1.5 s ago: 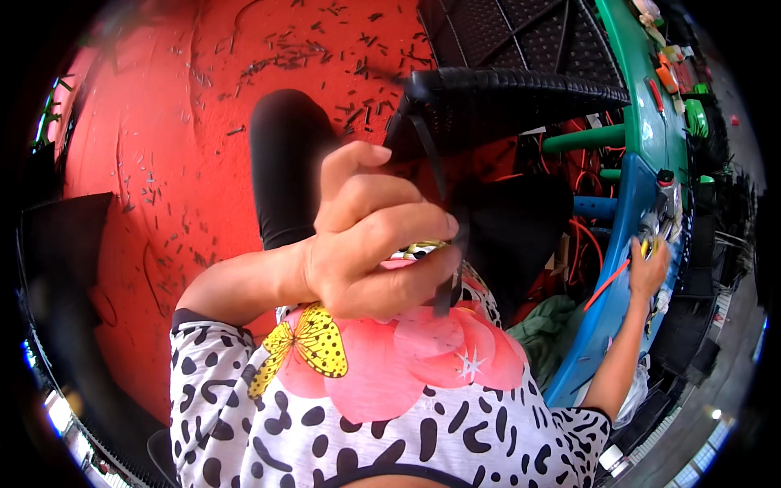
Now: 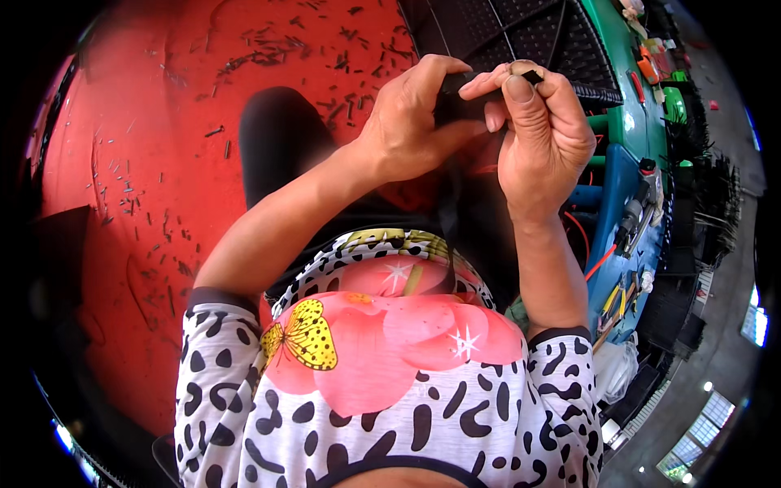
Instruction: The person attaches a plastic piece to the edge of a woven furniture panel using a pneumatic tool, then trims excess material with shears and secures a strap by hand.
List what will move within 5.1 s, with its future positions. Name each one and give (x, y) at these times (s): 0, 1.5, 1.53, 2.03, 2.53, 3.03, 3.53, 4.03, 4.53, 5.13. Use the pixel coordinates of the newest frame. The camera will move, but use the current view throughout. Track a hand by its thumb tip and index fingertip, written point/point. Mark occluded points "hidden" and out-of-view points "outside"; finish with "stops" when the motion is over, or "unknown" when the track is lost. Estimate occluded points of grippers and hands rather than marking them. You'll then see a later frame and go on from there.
black plastic rattan strip: (498, 77) (550, 140) (550, 139) (546, 140) (498, 141) (519, 106) (484, 37) (407, 23) (398, 17) (411, 21)
left hand: (468, 122)/(468, 64) (497, 145)/(492, 105) (495, 146)/(490, 106) (449, 131)/(466, 81) (448, 119)/(447, 80) (441, 102)/(429, 73) (424, 62)/(413, 36) (404, 36)/(398, 21) (398, 35)/(393, 33) (396, 33)/(395, 22)
right hand: (513, 75)/(498, 72) (520, 133)/(543, 103) (521, 135)/(542, 104) (543, 140)/(539, 113) (519, 128)/(523, 106) (525, 102)/(513, 85) (491, 33)/(483, 33) outside/(456, 4) outside outside

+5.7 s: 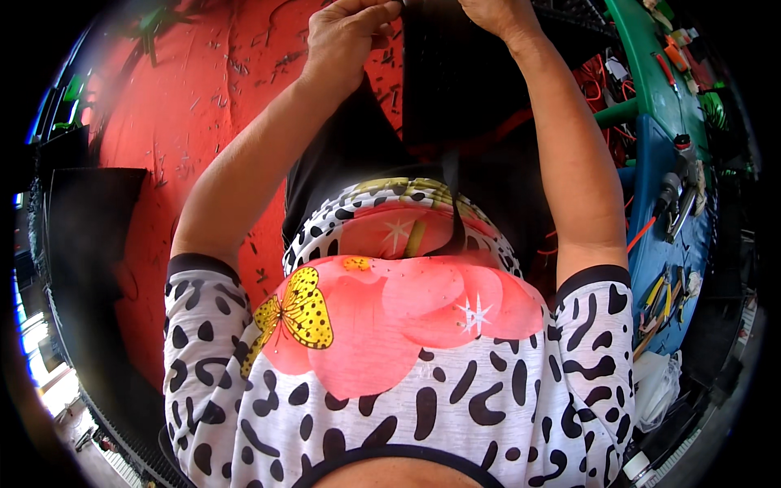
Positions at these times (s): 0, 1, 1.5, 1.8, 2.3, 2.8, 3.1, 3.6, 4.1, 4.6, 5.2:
black plastic rattan strip: (402, 6) (421, 31) (429, 30) (433, 32) (448, 11) (448, 8) (449, 9) (436, 15) hidden hidden hidden
left hand: (388, 5)/(389, 7) (421, 30)/(422, 33) (422, 32)/(423, 33) (422, 38)/(423, 39) (412, 41)/(409, 38) (416, 26)/(407, 25) (434, 39)/(420, 40) (424, 31)/(415, 32) (440, 13)/(442, 5) outside/(453, 1) outside/(499, 11)
right hand: outside outside outside outside outside outside outside outside outside (458, 9)/(468, 4) (502, 9)/(493, 51)

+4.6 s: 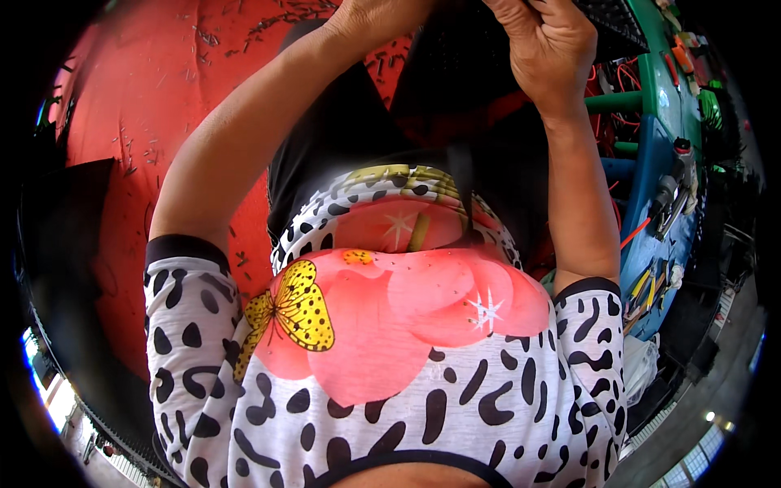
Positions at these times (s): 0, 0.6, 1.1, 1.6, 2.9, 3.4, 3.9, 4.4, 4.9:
black plastic rattan strip: hidden hidden (485, 22) (470, 38) (466, 45) (463, 17) (460, 10) (459, 6) (511, 39)
left hand: outside outside (490, 30)/(488, 53) (460, 41)/(485, 29) (460, 64)/(461, 53) (455, 31)/(459, 29) (446, 21)/(452, 19) (457, 48)/(454, 5) (455, 59)/(444, 16)
right hand: outside outside/(513, 41) (543, 26)/(528, 71) (537, 79)/(537, 52) (528, 90)/(545, 76) outside outside outside (512, 45)/(525, 24)

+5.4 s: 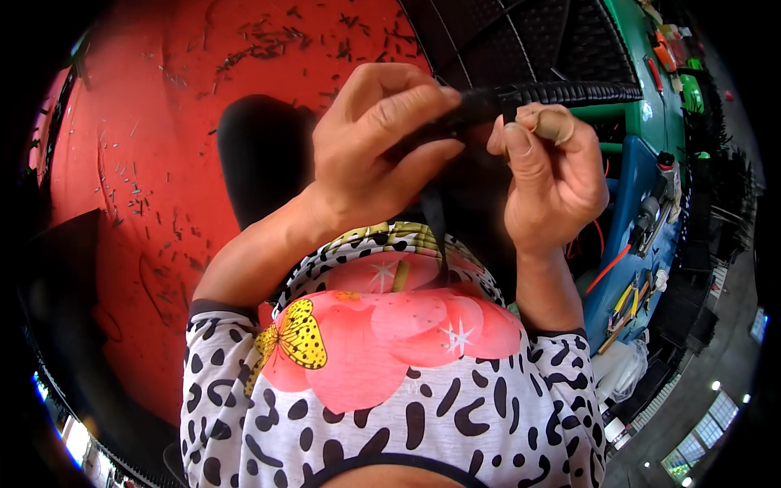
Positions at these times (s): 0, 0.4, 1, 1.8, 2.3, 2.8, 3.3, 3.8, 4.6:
black plastic rattan strip: (509, 112) (465, 191) (464, 198) (470, 184) (482, 182) (497, 145) (483, 115) (482, 108) (480, 108)
left hand: (437, 138)/(439, 81) (438, 180)/(452, 160) (443, 187)/(454, 165) (445, 179)/(459, 154) (444, 178)/(463, 156) (447, 118)/(458, 93) (466, 75)/(456, 77) (463, 68)/(453, 74) (460, 62)/(451, 71)
right hand: (509, 128)/(533, 106) (468, 176)/(488, 161) (459, 172)/(480, 170) (463, 161)/(471, 152) (473, 176)/(497, 183) (488, 166)/(511, 163) (481, 141)/(500, 139) (478, 137)/(498, 134) (476, 136)/(494, 131)

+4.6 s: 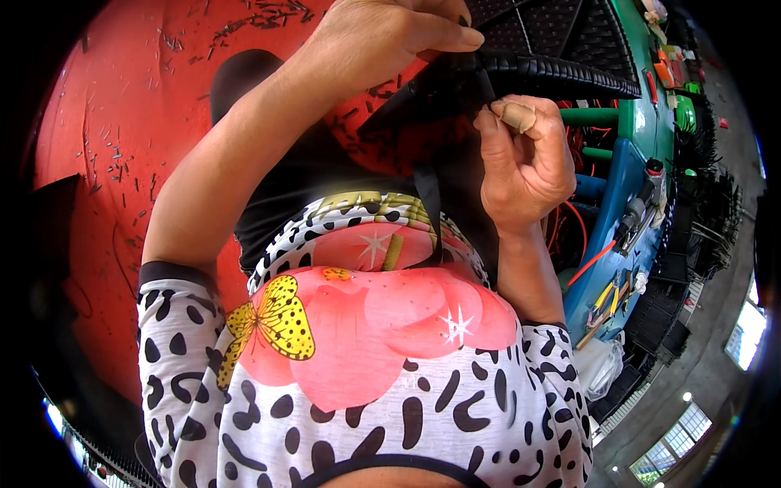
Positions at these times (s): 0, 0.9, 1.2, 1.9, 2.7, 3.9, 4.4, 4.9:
black plastic rattan strip: (483, 81) (513, 101) (528, 100) (511, 131) (487, 114) (434, 113) (324, 47) hidden
flat metal weaving blade: hidden hidden hidden hidden hidden (621, 351) (573, 331) (587, 340)
left hand: (469, 35)/(460, 41) (435, 79)/(460, 44) (430, 82)/(452, 47) (432, 89)/(451, 64) (447, 105)/(457, 79) (388, 78)/(404, 75) (296, 64)/(316, 37) (367, 227)/(338, 113)
right hand: (476, 107)/(496, 104) (489, 120)/(525, 96) (511, 115)/(548, 78) (655, 135)/(600, 76) (499, 113)/(498, 84) (541, 214)/(560, 199) (607, 297)/(606, 296) (600, 303)/(604, 299)

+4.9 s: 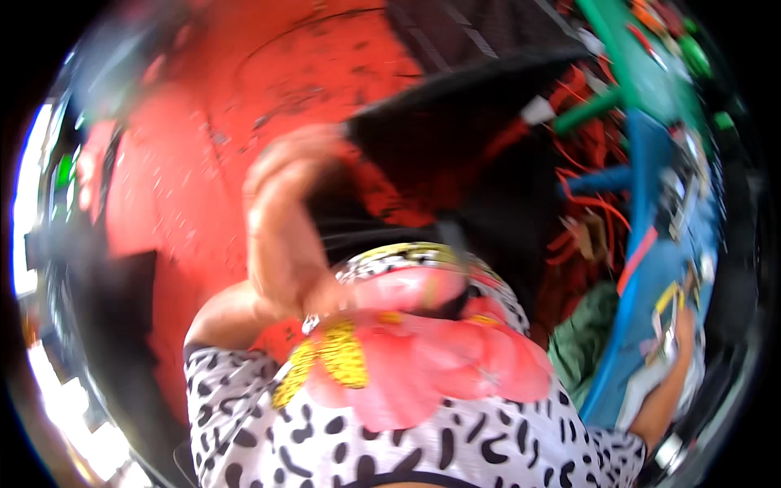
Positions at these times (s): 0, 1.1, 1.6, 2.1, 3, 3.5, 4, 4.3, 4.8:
black plastic rattan strip: hidden (433, 149) (433, 149) (433, 149) (489, 180) (479, 177) (440, 181) (476, 194) (482, 193)
flat metal weaving blade: (669, 339) (480, 176) (525, 146) (493, 124) (468, 167) (447, 156) (446, 190) (453, 168) (464, 169)
left hand: (377, 258)/(313, 170) (364, 166)/(351, 130) (392, 168)/(376, 135) (398, 182)/(380, 145) (371, 148)/(375, 135) (370, 145)/(372, 130) (371, 149)/(371, 127) (370, 146)/(365, 115) (365, 148)/(370, 122)
right hand: (676, 295)/(679, 289) (474, 192)/(457, 173) (534, 135)/(512, 110) (525, 94)/(478, 73) (487, 185)/(470, 156) (475, 175)/(451, 144) (429, 190)/(420, 162) (458, 191)/(431, 153) (464, 193)/(441, 153)

